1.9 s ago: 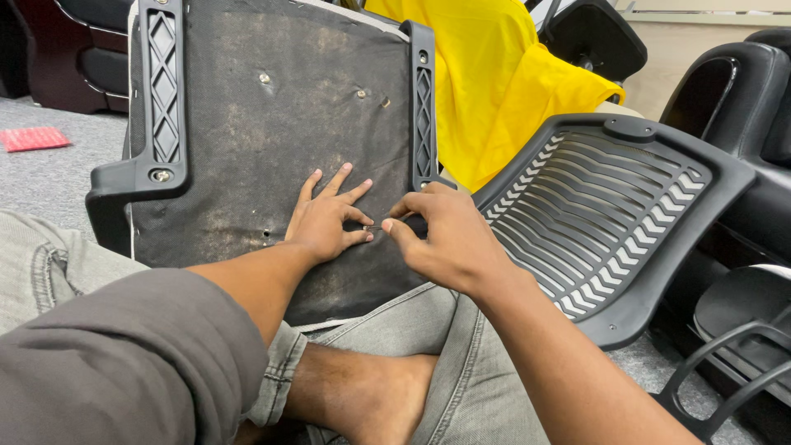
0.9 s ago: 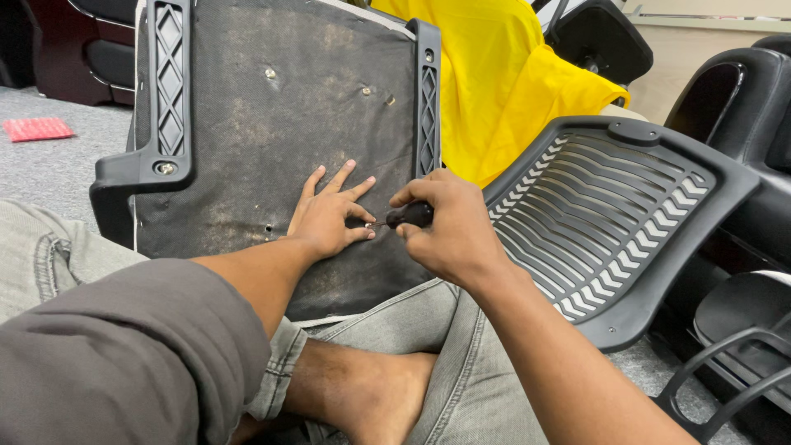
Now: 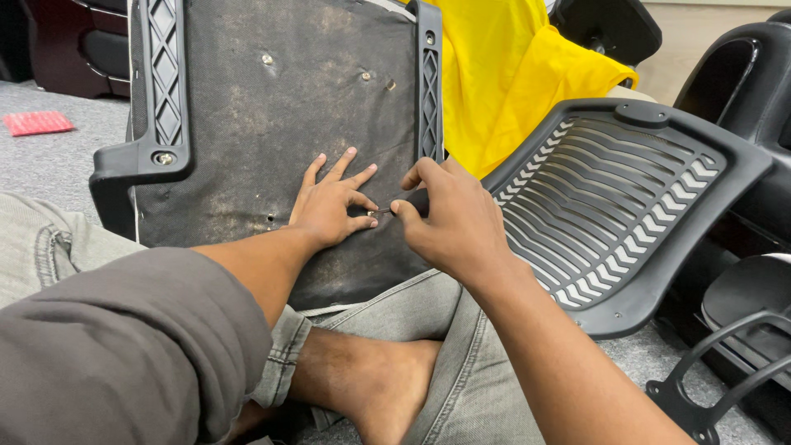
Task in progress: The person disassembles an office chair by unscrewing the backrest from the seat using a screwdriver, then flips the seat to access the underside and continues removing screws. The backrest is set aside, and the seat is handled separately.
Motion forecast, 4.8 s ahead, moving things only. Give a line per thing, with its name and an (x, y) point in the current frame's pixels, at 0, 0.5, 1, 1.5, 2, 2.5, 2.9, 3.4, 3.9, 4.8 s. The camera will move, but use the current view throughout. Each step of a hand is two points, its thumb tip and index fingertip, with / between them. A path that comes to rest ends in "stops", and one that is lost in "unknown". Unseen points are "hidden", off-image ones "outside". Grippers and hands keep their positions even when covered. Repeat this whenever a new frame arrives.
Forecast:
right hand: (405, 212)/(412, 189) (423, 210)/(429, 195) (419, 219)/(431, 196) (422, 222)/(437, 199) (417, 222)/(427, 203) (415, 211)/(427, 174) (421, 226)/(427, 194) (425, 209)/(432, 188) (420, 223)/(412, 206) (421, 221)/(418, 201)

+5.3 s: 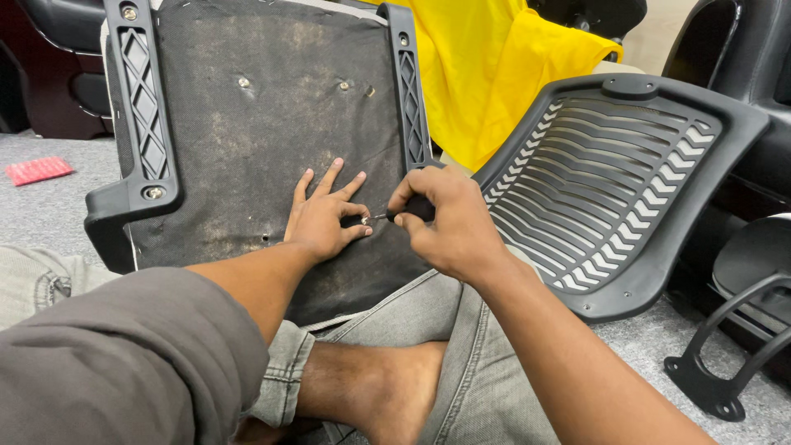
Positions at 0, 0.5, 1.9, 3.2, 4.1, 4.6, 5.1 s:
right hand: (401, 222)/(399, 208) (394, 211)/(401, 182) (390, 212)/(397, 184) (405, 229)/(394, 195) (408, 224)/(399, 186) (427, 229)/(411, 194) (412, 225)/(396, 196)

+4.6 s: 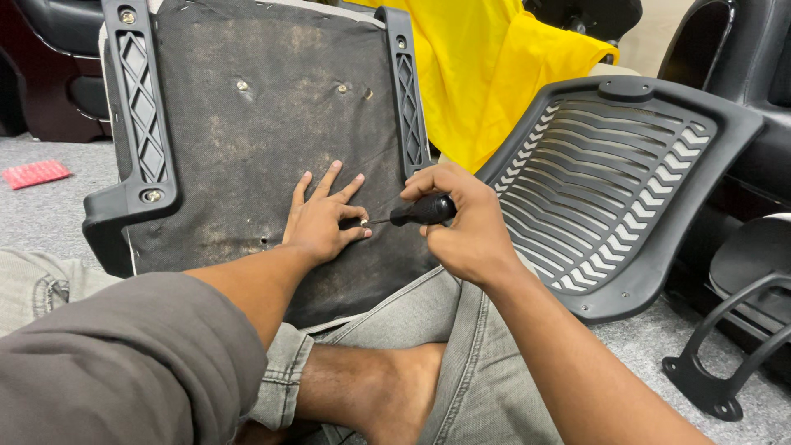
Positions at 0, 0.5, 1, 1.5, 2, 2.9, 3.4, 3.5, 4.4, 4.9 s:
black-handled screwdriver: (412, 214) (405, 212) stops
right hand: (426, 230)/(409, 195) (411, 226)/(394, 198) (406, 224)/(395, 192) (421, 222)/(406, 205) (404, 223)/(384, 200) (423, 228)/(400, 209) (420, 232)/(393, 213) (417, 233)/(401, 211) (419, 221)/(399, 206) (419, 225)/(391, 208)

